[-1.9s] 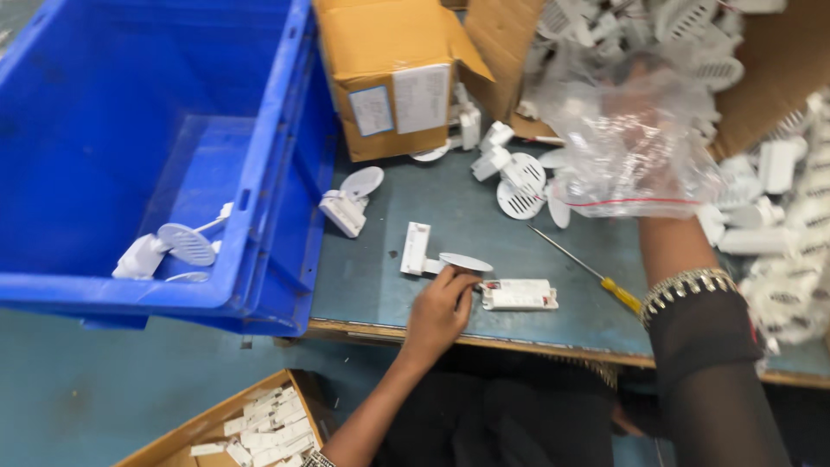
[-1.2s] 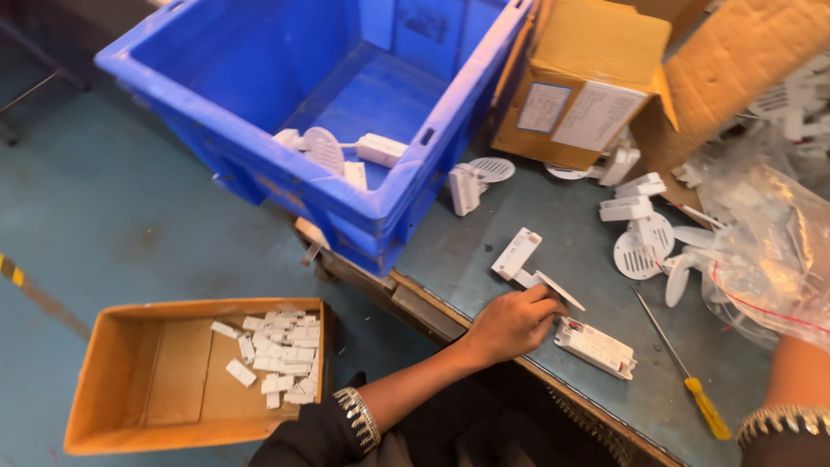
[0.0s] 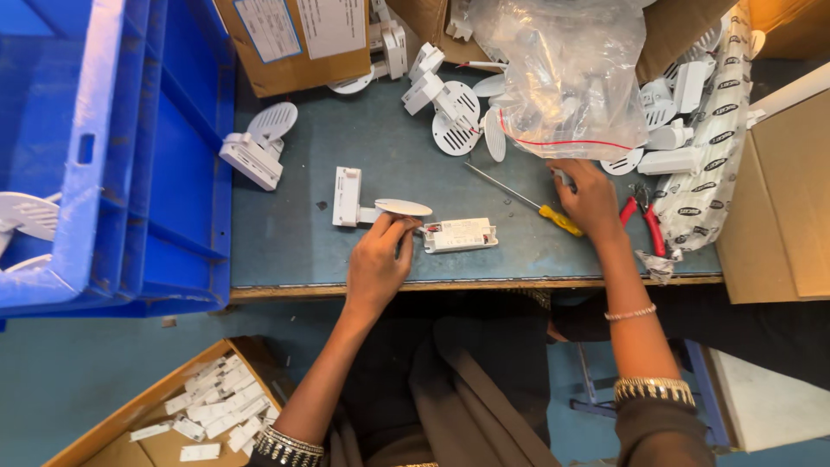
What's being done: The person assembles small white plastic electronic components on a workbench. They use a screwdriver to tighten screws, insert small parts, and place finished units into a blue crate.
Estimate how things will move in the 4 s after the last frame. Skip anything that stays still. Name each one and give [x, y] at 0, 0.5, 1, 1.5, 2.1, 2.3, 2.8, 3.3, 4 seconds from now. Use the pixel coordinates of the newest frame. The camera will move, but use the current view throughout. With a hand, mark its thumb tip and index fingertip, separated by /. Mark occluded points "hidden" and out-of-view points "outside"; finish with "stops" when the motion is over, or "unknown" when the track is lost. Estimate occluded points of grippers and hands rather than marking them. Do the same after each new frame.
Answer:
small grey plastic cap: hidden hidden [570, 195] [527, 228] [528, 238] [522, 225] [451, 226] [444, 228] [444, 231]
right hand: [554, 178]/[547, 163] [576, 169]/[583, 157] [564, 195]/[575, 185] [537, 233]/[535, 221] [526, 249]/[528, 224] [520, 236]/[521, 211] [451, 240]/[447, 212] [440, 241]/[438, 218] [449, 235]/[446, 220]

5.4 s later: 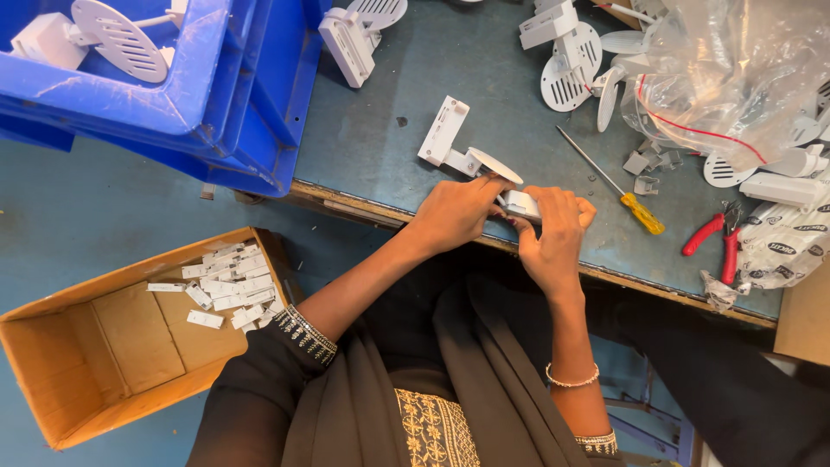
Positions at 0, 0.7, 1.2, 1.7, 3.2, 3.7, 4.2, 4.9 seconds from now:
white track light mount with round vented plate: [458, 154] [457, 152] [455, 152] [455, 146] hidden outside [95, 3] [120, 12]
white rectangular LED driver: [530, 208] [533, 207] [530, 206] [535, 196] hidden outside hidden hidden
white track light mount with round vented plate: [358, 35] [358, 35] [358, 35] [358, 35] [358, 35] [358, 35] [358, 35] [359, 52]
small grey plastic cap: [514, 202] [515, 201] [511, 199] [516, 186] hidden outside hidden hidden
left hand: [500, 211]/[509, 181] [505, 209]/[508, 187] [499, 208]/[506, 182] [503, 196]/[512, 163] unknown
right hand: [515, 220]/[525, 193] [511, 214]/[522, 196] [513, 219]/[524, 196] [516, 207]/[530, 177] [565, 183]/[555, 179] [554, 184]/[546, 179] [548, 188]/[542, 184] [546, 187]/[540, 183]

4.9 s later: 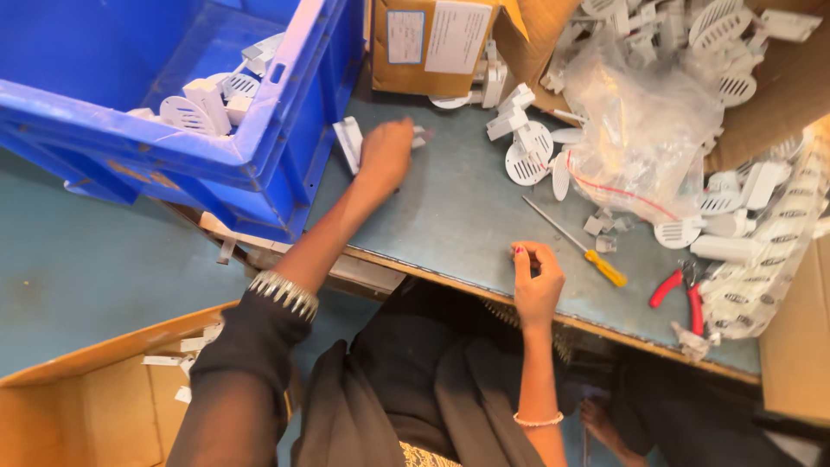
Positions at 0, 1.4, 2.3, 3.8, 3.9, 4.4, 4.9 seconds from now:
white track light mount with round vented plate: [364, 143] [441, 177] [434, 184] [438, 191] stops
white rectangular LED driver: hidden hidden hidden hidden hidden [774, 181] [528, 262]
left hand: [409, 134]/[413, 130] [466, 225]/[481, 207] [468, 228]/[467, 220] [464, 236]/[464, 229] [465, 236]/[466, 229] [473, 236]/[479, 225] [473, 236]/[478, 225]
right hand: [520, 248]/[515, 245] [479, 223]/[482, 222] [476, 230]/[475, 236] [667, 229]/[670, 226] [678, 206]/[698, 193] [765, 160]/[817, 164] [533, 257]/[529, 243]

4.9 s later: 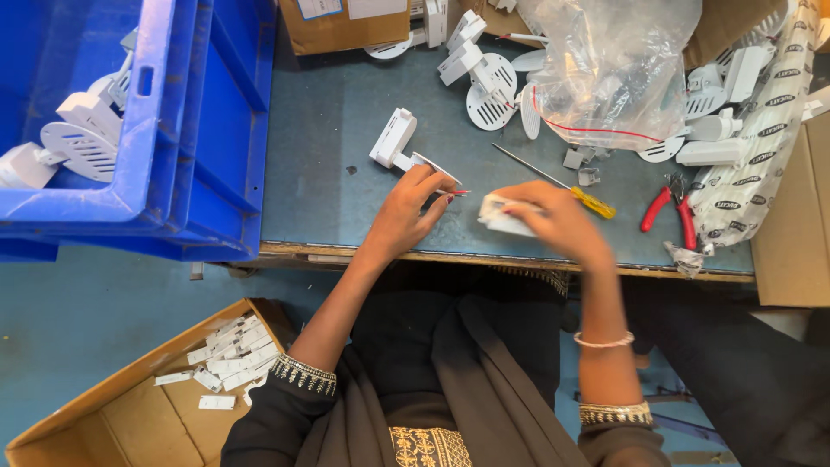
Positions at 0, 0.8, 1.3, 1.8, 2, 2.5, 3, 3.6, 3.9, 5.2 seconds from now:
white track light mount with round vented plate: [406, 154] [417, 181] stops
white rectangular LED driver: [511, 215] [500, 230] stops
yellow-handled screwdriver: [558, 182] [559, 185] [696, 230] [581, 228] [571, 228] [574, 236] [562, 229] [542, 229] stops
left hand: [448, 200]/[451, 187] [468, 223]/[466, 211] [467, 228]/[465, 218] stops
right hand: [515, 208]/[509, 193] [594, 215]/[602, 195] [807, 221]/[753, 220] [685, 215]/[637, 252] [666, 218]/[628, 252] [660, 236]/[633, 256] [636, 231]/[617, 249] [598, 236]/[601, 246] [596, 220]/[602, 234] [599, 213]/[602, 230]

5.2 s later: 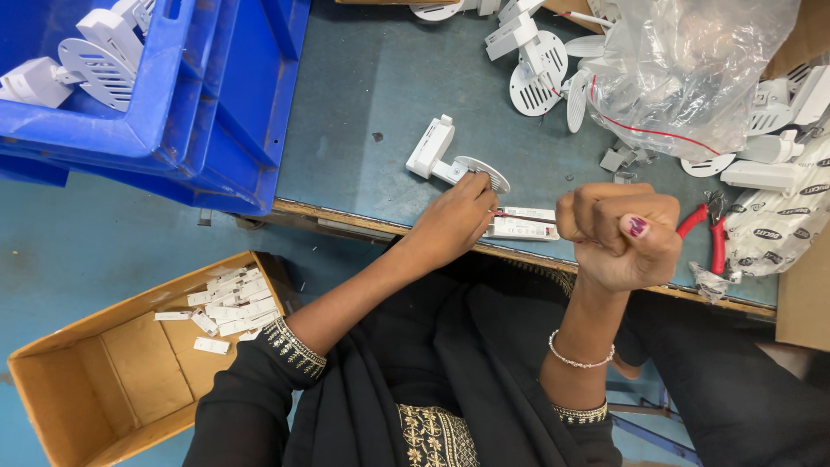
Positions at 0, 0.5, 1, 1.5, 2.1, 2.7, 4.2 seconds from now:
yellow-handled screwdriver: [573, 224] [572, 224] [571, 224] [601, 238] [586, 241] [577, 234] [573, 210]
right hand: [640, 224]/[636, 242] [635, 225]/[636, 242] [623, 226]/[638, 237] [693, 236]/[662, 257] [658, 260]/[648, 267] [648, 252]/[647, 258] [641, 174]/[630, 209]

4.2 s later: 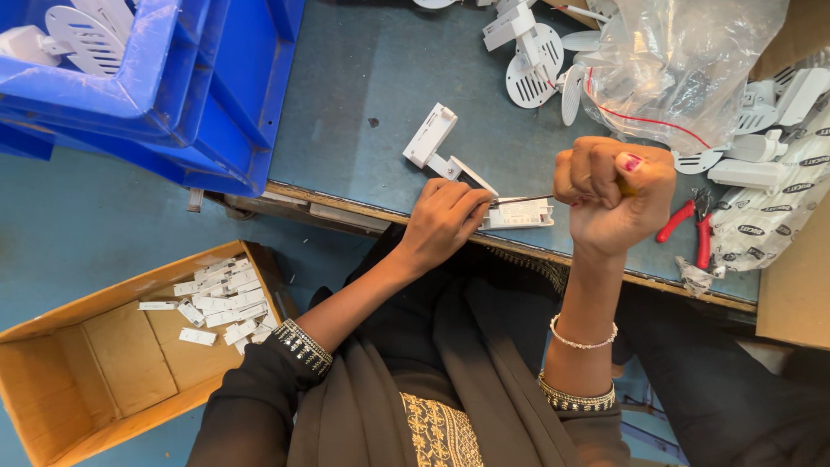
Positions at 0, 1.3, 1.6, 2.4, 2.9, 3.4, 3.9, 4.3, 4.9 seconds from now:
white track light mount with round vented plate: [442, 158] [446, 151] [444, 151] [444, 150] [445, 151] [444, 151] [449, 142] [445, 147] [445, 148]
yellow-handled screwdriver: [565, 195] [559, 197] [565, 197] [605, 227] [591, 203] [571, 177] stops
small grey plastic cap: [616, 175] [616, 175] [616, 175] [616, 175] [616, 175] [616, 175] [632, 185] [541, 197] [529, 219]
left hand: [486, 206]/[485, 197] [480, 211]/[487, 197] [484, 208]/[482, 195] [482, 206]/[483, 197] [484, 204]/[488, 195] [478, 201]/[489, 189] [470, 200]/[490, 167] [469, 195]/[479, 174] [467, 191]/[478, 181]
right hand: [632, 161]/[620, 197] [617, 156]/[608, 198] [619, 157]/[610, 197] [692, 223]/[651, 248] [631, 222]/[625, 227] [610, 188]/[629, 179] [630, 187]/[637, 180] [547, 212]/[549, 195] [521, 237]/[529, 219]

